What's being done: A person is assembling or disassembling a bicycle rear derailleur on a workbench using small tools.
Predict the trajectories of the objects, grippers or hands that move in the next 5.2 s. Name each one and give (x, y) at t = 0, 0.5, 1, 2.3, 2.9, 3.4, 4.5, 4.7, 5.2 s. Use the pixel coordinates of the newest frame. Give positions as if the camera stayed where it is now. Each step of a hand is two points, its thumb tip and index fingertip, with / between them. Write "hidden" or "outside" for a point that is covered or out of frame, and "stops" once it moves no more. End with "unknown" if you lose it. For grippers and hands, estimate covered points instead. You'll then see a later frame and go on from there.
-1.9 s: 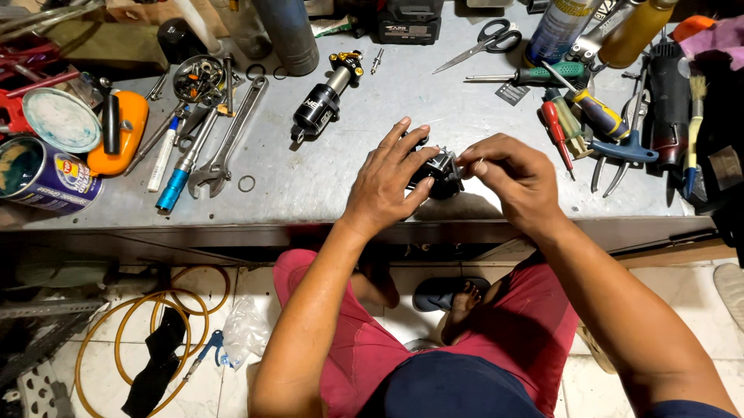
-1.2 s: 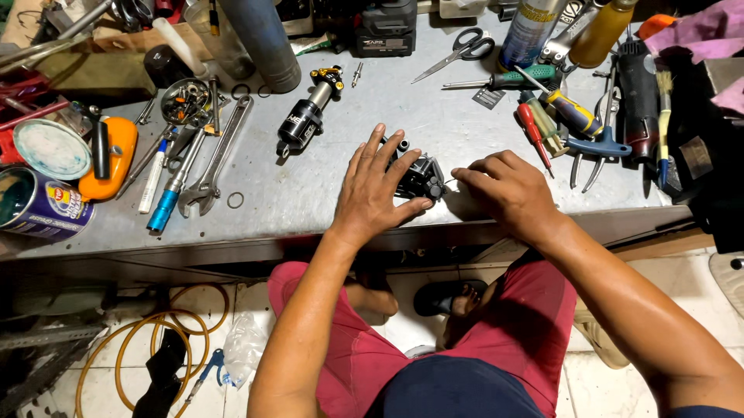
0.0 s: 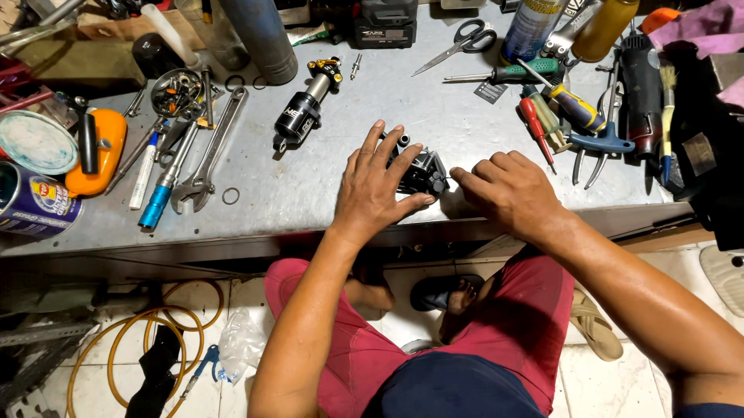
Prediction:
small L-shaped hex key: (449, 178) (445, 178) (440, 189) (438, 191) (439, 191) (444, 191) (444, 185) (447, 186) (444, 171)
left hand: (435, 199)/(419, 147) (436, 199)/(419, 146) (431, 197)/(418, 146) (430, 196)/(417, 145) (429, 194)/(416, 145) (433, 185)/(411, 143) (433, 180)/(409, 141) (432, 184)/(409, 143) (419, 172)/(410, 143)
right hand: (463, 180)/(460, 175) (459, 184)/(457, 179) (455, 192)/(449, 191) (449, 189)/(454, 191) (451, 193)/(455, 195) (460, 205)/(465, 203) (454, 200)/(457, 194) (459, 197)/(462, 190) (461, 179)/(455, 177)

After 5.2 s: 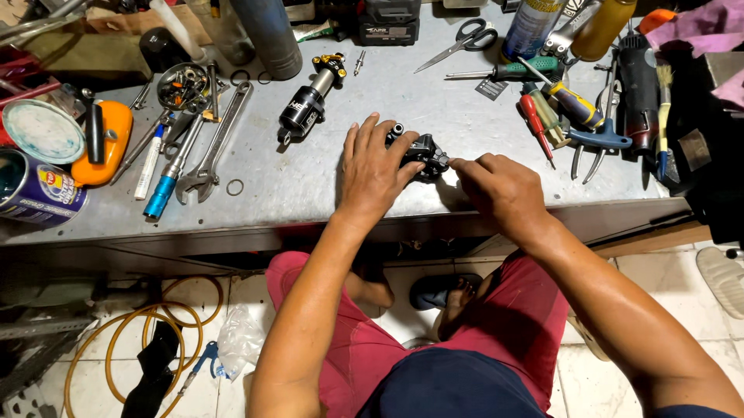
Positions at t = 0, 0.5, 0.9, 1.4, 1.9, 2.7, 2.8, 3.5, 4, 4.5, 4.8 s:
black bicycle rear derailleur: (424, 154) (422, 154) (421, 154) (421, 153) (424, 152) (406, 151) (395, 147) (424, 116) (428, 123) (457, 140) (424, 175)
small L-shaped hex key: (448, 160) (442, 155) (443, 154) (442, 152) (450, 160) (464, 116) (456, 121) (474, 125) stops
left hand: (423, 164)/(414, 136) (422, 164)/(414, 134) (422, 163)/(414, 135) (422, 164)/(413, 134) (424, 161)/(411, 136) (411, 147)/(384, 132) (405, 138)/(370, 128) (429, 112)/(387, 87) (443, 130)/(399, 109) (459, 181)/(445, 123) (372, 162)/(385, 151)
right hand: (464, 171)/(458, 168) (464, 160)/(456, 156) (465, 157)/(457, 156) (461, 154)/(453, 152) (458, 172)/(460, 167) (477, 127)/(487, 124) (472, 126)/(477, 117) (403, 170)/(404, 183) (395, 183)/(396, 191) (387, 183)/(402, 196) (409, 165)/(412, 122)

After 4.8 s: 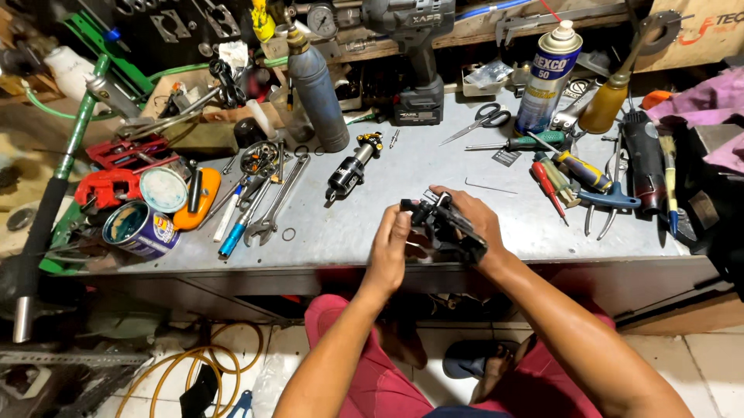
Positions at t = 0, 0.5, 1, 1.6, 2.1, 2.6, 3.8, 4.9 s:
black bicycle rear derailleur: (443, 226) (422, 253) (417, 242) (421, 245) (410, 227) (419, 232) (418, 249) (419, 228)
left hand: (399, 214)/(411, 207) (407, 206)/(422, 221) (391, 197)/(406, 211) (399, 196)/(413, 212) (386, 192)/(401, 202) (395, 197)/(408, 210) (406, 196)/(420, 216) (397, 211)/(409, 220)
right hand: (430, 218)/(432, 184) (434, 224)/(417, 199) (449, 239)/(435, 209) (435, 236)/(440, 214) (432, 267)/(436, 223) (426, 266)/(432, 231) (426, 261)/(422, 210) (420, 246)/(421, 220)

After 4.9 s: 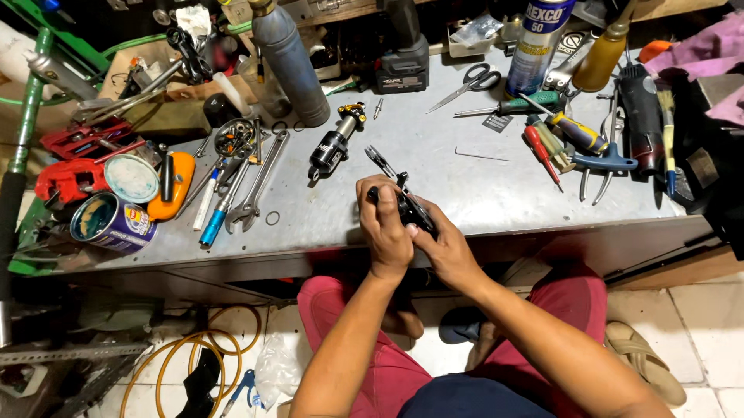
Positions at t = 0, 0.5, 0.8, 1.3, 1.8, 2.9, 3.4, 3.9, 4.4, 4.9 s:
black bicycle rear derailleur: (407, 204) (403, 199) (401, 202) (412, 235) (412, 231) (421, 200) (429, 198) (430, 193) (427, 192) (423, 194)
left hand: (382, 189)/(395, 198) (375, 167)/(391, 180) (374, 165)/(392, 179) (412, 181)/(425, 202) (395, 173)/(412, 196) (410, 201)/(399, 172) (409, 204)/(397, 173) (405, 205)/(397, 172) stops
right hand: (410, 223)/(409, 195) (419, 235)/(409, 195) (421, 240)/(413, 205) (426, 223)/(415, 183) (427, 228)/(420, 183) (431, 217)/(438, 179) (532, 293)/(532, 286) (558, 306)/(558, 295) (566, 308)/(567, 297) (557, 308)/(562, 291)

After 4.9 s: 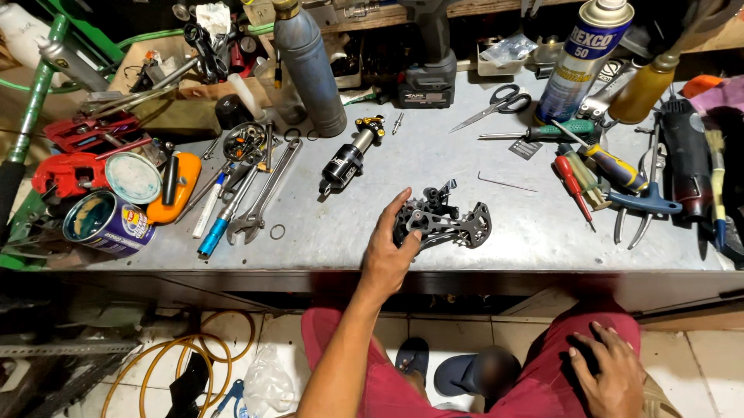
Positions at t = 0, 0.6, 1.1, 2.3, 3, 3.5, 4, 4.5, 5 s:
blue T-handle hex wrench: hidden hidden hidden hidden hidden (493, 176) (475, 178) (464, 185) (462, 164)
left hand: (415, 233)/(408, 192) (421, 229)/(411, 197) (421, 229)/(411, 197) (424, 225)/(414, 190) (423, 220)/(413, 186) (430, 225)/(419, 193) stops
right hand: (571, 353)/(576, 334) (574, 351)/(580, 333) (632, 260)/(635, 249) unknown

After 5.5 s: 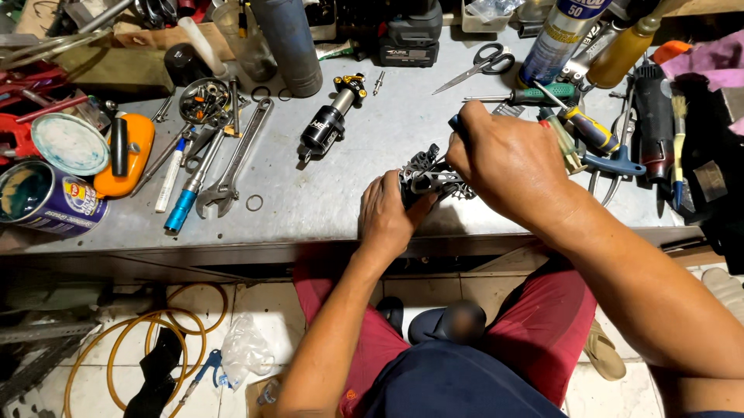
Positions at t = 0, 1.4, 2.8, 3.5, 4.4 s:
black bicycle rear derailleur: (430, 179) (417, 172) stops
blue T-handle hex wrench: (457, 128) (483, 163) (454, 190) (481, 196) (490, 202)
left hand: (435, 200)/(402, 178) (402, 133)/(412, 137) (403, 133)/(411, 151) stops
right hand: (451, 137)/(475, 137) (476, 159)/(484, 166) (474, 216)/(477, 193) (488, 212)/(479, 185) (502, 221)/(508, 179)

